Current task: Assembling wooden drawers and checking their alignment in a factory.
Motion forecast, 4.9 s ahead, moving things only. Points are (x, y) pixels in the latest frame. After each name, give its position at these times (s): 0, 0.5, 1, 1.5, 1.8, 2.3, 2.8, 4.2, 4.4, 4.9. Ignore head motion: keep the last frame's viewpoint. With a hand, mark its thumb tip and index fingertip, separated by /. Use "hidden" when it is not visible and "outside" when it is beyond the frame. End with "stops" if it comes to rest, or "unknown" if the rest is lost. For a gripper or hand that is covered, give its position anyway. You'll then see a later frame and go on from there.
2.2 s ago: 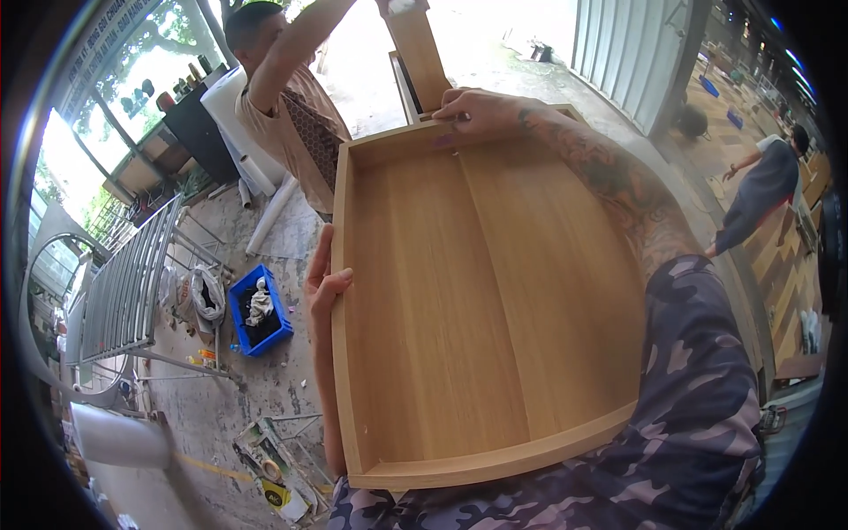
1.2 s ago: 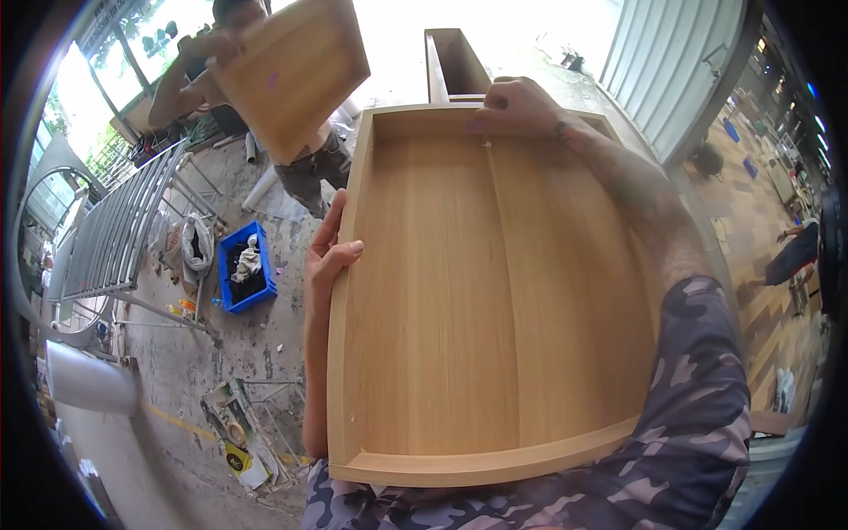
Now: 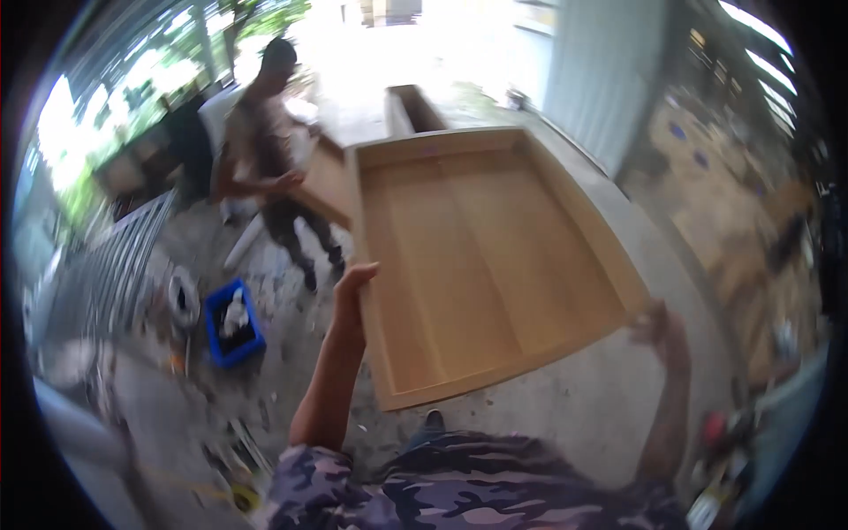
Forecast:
light wooden drawer: (484, 258) (325, 271) (139, 431) (107, 338) (131, 319) (167, 342) (124, 296) (244, 281) (235, 269) (160, 284)
left hand: (368, 268)/(390, 267) (293, 378)/(304, 351) (161, 399)/(164, 374) (124, 393)/(128, 381) (113, 415)/(114, 410) (143, 396)/(144, 395) (92, 278)/(107, 267) (181, 282)/(188, 243) (164, 287)/(157, 243) (131, 327)/(119, 316)
right hand: (660, 307)/(646, 301) (570, 299)/(579, 250) (181, 452)/(153, 443) (163, 327)/(140, 286) (203, 295)/(198, 268) (224, 294)/(224, 298) (185, 298)/(187, 299) (321, 333)/(333, 323) (299, 332)/(309, 320) (230, 282)/(233, 280)

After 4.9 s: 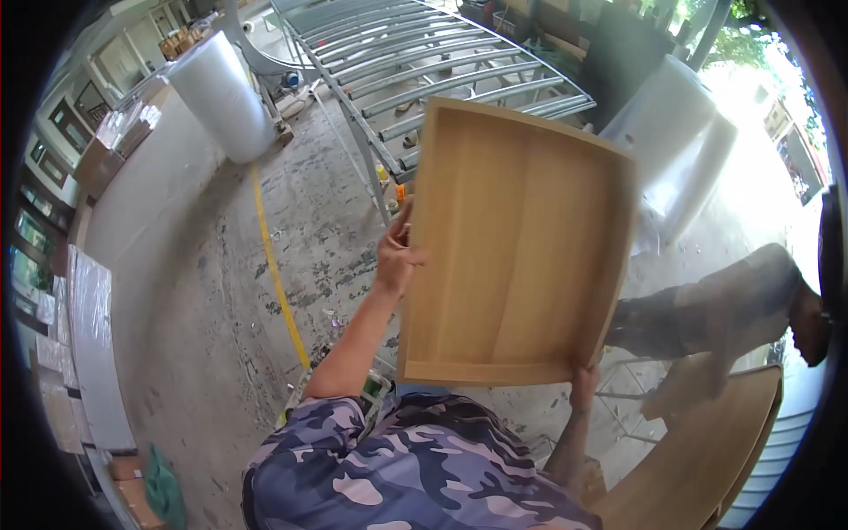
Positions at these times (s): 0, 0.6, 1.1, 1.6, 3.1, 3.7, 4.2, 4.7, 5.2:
light wooden drawer: (517, 245) (430, 165) (418, 142) (410, 126) (424, 129) (420, 129) (420, 132) (427, 140) (419, 132)
left hand: (423, 258)/(413, 201) (363, 193)/(357, 178) (380, 164)/(358, 159) (324, 122)/(313, 108) (341, 122)/(357, 114) (346, 121)/(361, 112) (342, 119)/(359, 108) (343, 118)/(358, 107) (344, 111)/(358, 98)
right hand: (575, 356)/(576, 348) (546, 171)/(541, 163) (535, 123)/(538, 127) (461, 110)/(458, 109) (353, 114)/(352, 118) (353, 118)/(355, 118) (350, 117)/(353, 115) (351, 114)/(354, 111) (360, 107)/(363, 111)

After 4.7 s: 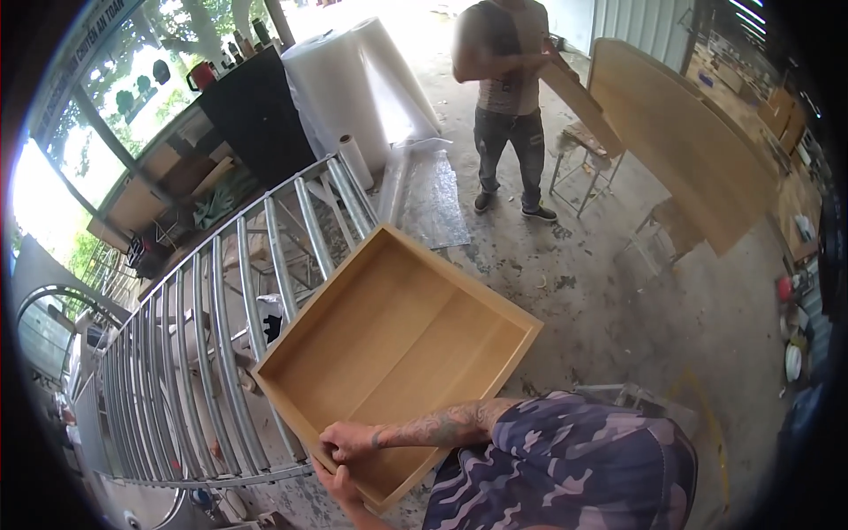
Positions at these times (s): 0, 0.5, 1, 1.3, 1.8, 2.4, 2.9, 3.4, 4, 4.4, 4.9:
light wooden drawer: (395, 358) (393, 366) (391, 378) (391, 377) (394, 377) (391, 370) (393, 369) (383, 376) (383, 376) (382, 368) (383, 364)
left hand: (342, 466)/(317, 443) (341, 465)/(311, 443) (343, 464)/(303, 446) (344, 462)/(305, 445) (345, 462)/(316, 443) (346, 462)/(319, 443) (347, 460)/(321, 442) (344, 468)/(329, 459) outside (316, 467)/(316, 457) (318, 443)/(301, 432)
right hand: (336, 454)/(329, 450) (329, 442)/(333, 439) (339, 434)/(338, 431) (332, 434)/(331, 429) (341, 450)/(338, 449) (341, 450)/(336, 448) (340, 425)/(339, 422) (340, 459)/(342, 459) (328, 440)/(325, 434) (332, 439)/(330, 427) (332, 436)/(333, 424)

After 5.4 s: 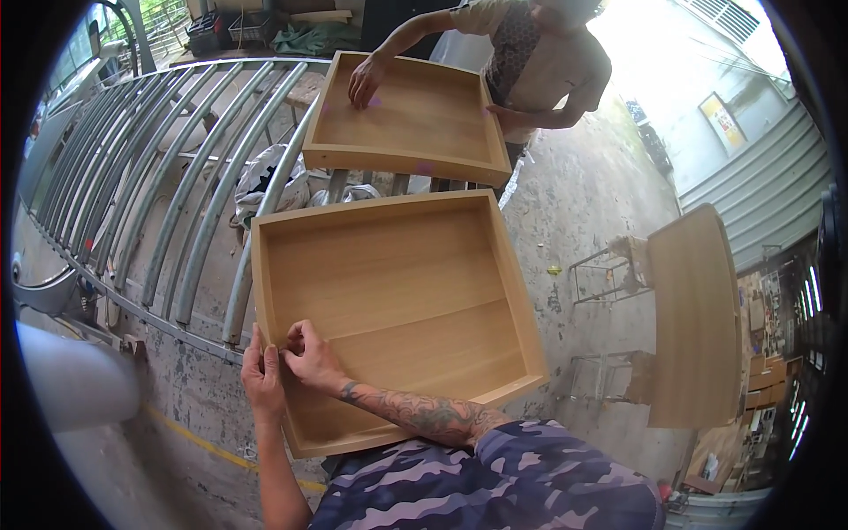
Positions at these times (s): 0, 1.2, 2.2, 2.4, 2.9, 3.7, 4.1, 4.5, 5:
light wooden drawer: (395, 315) (396, 313) (389, 333) (387, 335) (390, 331) stops

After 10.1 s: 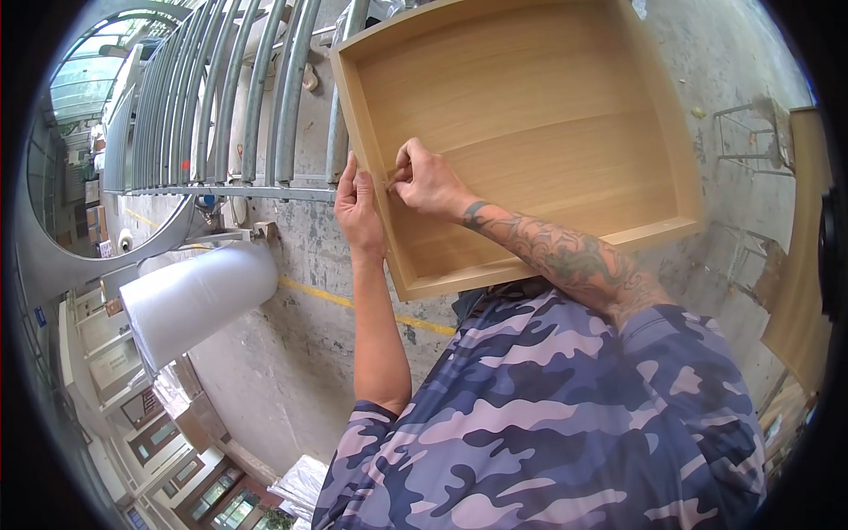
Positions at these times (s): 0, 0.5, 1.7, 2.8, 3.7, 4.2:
light wooden drawer: (521, 135) (520, 135) (522, 134) (514, 125) (517, 109) (524, 111)
right hand: (394, 182)/(401, 166) (397, 172)/(406, 156) (393, 177)/(404, 161) (396, 185)/(405, 170) (395, 179)/(400, 162) (384, 200)/(392, 179)

